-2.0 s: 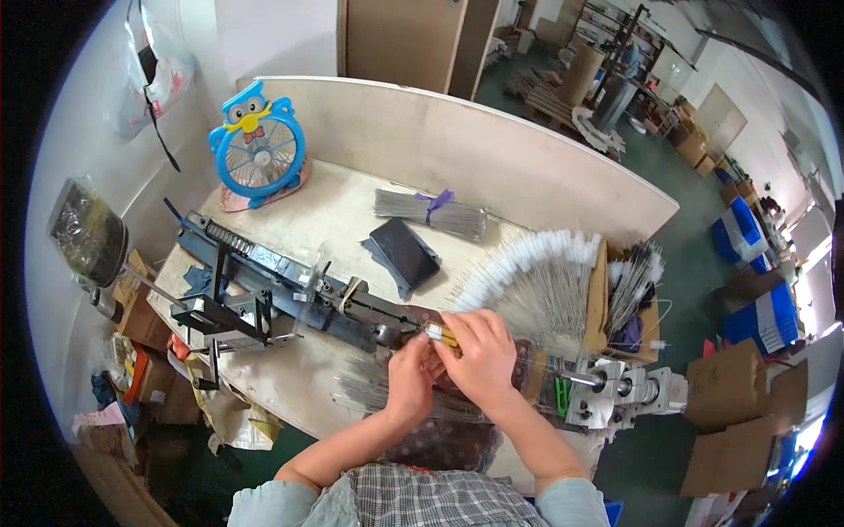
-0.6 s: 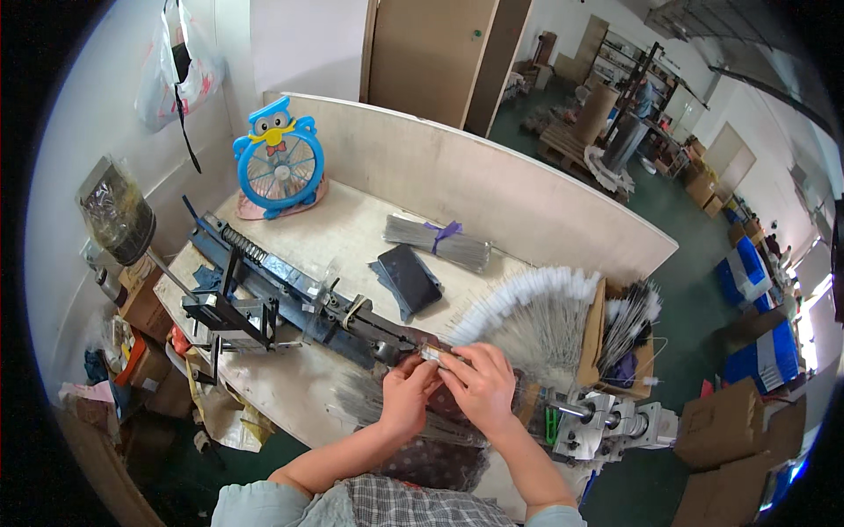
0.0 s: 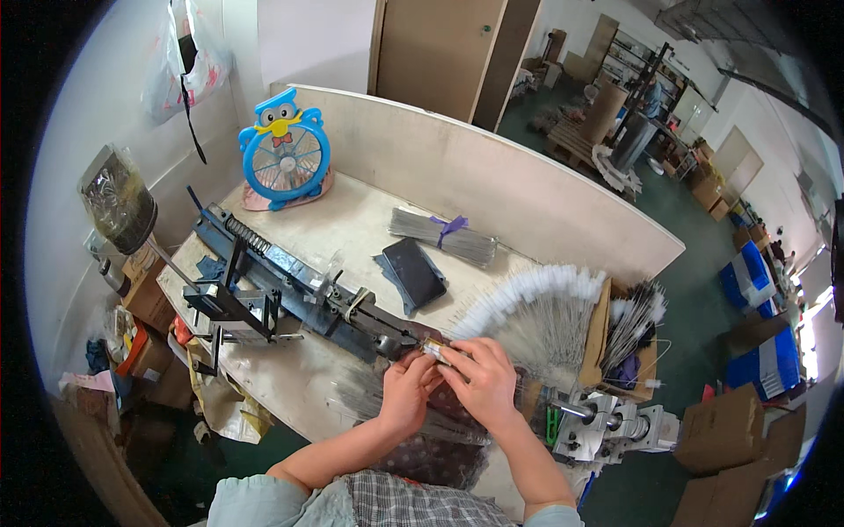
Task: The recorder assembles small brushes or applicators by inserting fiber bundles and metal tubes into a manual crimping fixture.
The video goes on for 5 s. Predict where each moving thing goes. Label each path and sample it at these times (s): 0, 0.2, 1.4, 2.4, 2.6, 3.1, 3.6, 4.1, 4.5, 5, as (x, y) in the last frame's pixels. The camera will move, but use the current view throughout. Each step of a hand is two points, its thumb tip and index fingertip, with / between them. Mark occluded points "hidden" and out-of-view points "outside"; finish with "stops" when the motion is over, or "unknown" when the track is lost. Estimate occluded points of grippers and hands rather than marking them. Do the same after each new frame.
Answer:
small brass bristle clamp: (439, 353) (437, 353) (435, 357) (427, 366) stops
white fixture lever handle: hidden hidden hidden (409, 387) (409, 387) (360, 357) (358, 374) (358, 374) (367, 367) (410, 381)
wire brush with white bristles: (433, 348) (431, 348) (453, 369) (467, 372) (467, 372) (466, 410) (543, 354) hidden hidden hidden
thin folded metal wire: hidden hidden hidden hidden hidden hidden hidden (509, 376) (413, 344) (410, 345)
left hand: (429, 357)/(435, 353) (424, 356)/(432, 353) (390, 347)/(428, 354) (196, 347)/(205, 349) (287, 372)/(297, 373) (371, 338)/(392, 361) (528, 407)/(525, 401) (507, 384)/(518, 369) (369, 363)/(392, 385) (415, 374)/(391, 385)
right hand: (446, 368)/(448, 351) (444, 366)/(447, 351) (462, 381)/(466, 373) (489, 431)/(488, 424) (491, 436)/(486, 427) (486, 433)/(484, 420) (565, 384)/(566, 374) (530, 390)/(530, 384) (422, 356)/(425, 352) (423, 346)/(426, 343)

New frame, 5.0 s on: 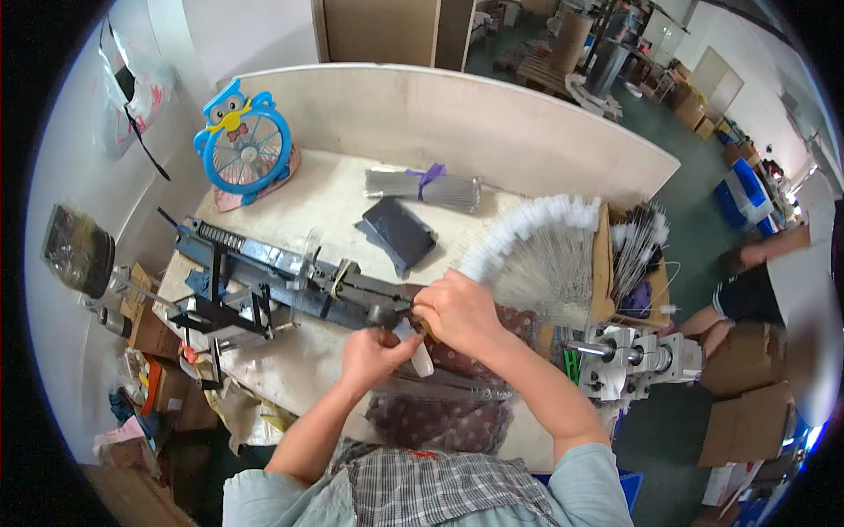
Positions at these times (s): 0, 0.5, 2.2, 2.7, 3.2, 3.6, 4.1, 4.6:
small brass bristle clamp: (418, 324) (427, 326) (466, 339) (487, 350) (494, 328) (497, 329) (457, 303) (443, 318)
white fixture lever handle: (414, 349) (398, 339) (400, 348) (400, 348) (400, 348) (400, 348) hidden hidden
thin folded metal wire: (406, 311) hidden (448, 321) (448, 321) (448, 321) (448, 321) hidden hidden
small white fiber tuft: hidden hidden hidden (418, 344) (470, 321) (490, 326) (429, 308) (430, 313)
left hand: (419, 340)/(398, 356) (421, 353)/(408, 346) (276, 331)/(283, 337) (410, 348)/(413, 358) (465, 329)/(470, 335) (486, 334)/(491, 339) (430, 318)/(436, 321) (421, 318)/(438, 326)
right hand: (419, 310)/(422, 306) (438, 343)/(437, 332) (468, 344)/(459, 320) (502, 357)/(499, 351) (507, 333)/(503, 319) (512, 337)/(508, 319) (471, 315)/(471, 300) (446, 312)/(442, 309)

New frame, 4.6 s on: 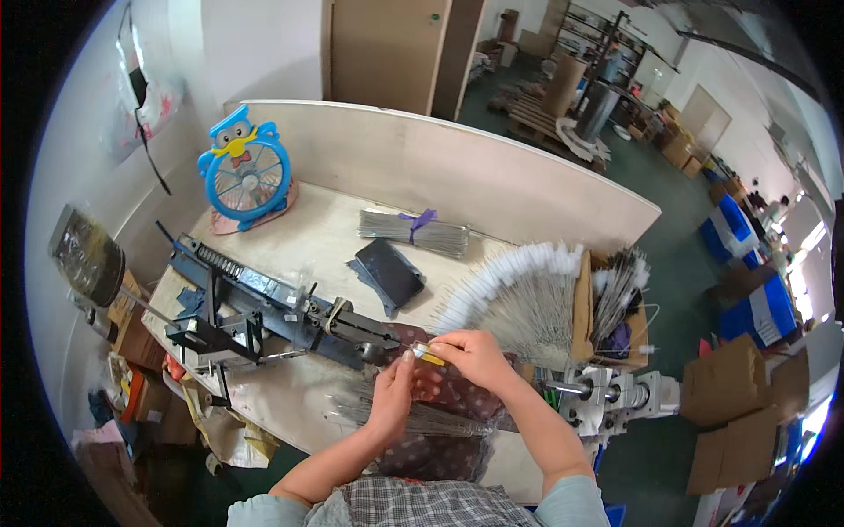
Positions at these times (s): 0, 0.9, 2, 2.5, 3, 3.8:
left hand: (410, 354)/(426, 363) (418, 356)/(423, 353) (387, 353)/(412, 353) (400, 352)/(415, 356) (418, 358)/(420, 352) (361, 345)/(387, 344)
right hand: (435, 351)/(431, 348) (441, 366)/(437, 351) (423, 363)/(420, 345) (430, 363)/(434, 341) (438, 367)/(436, 351) (446, 379)/(445, 365)

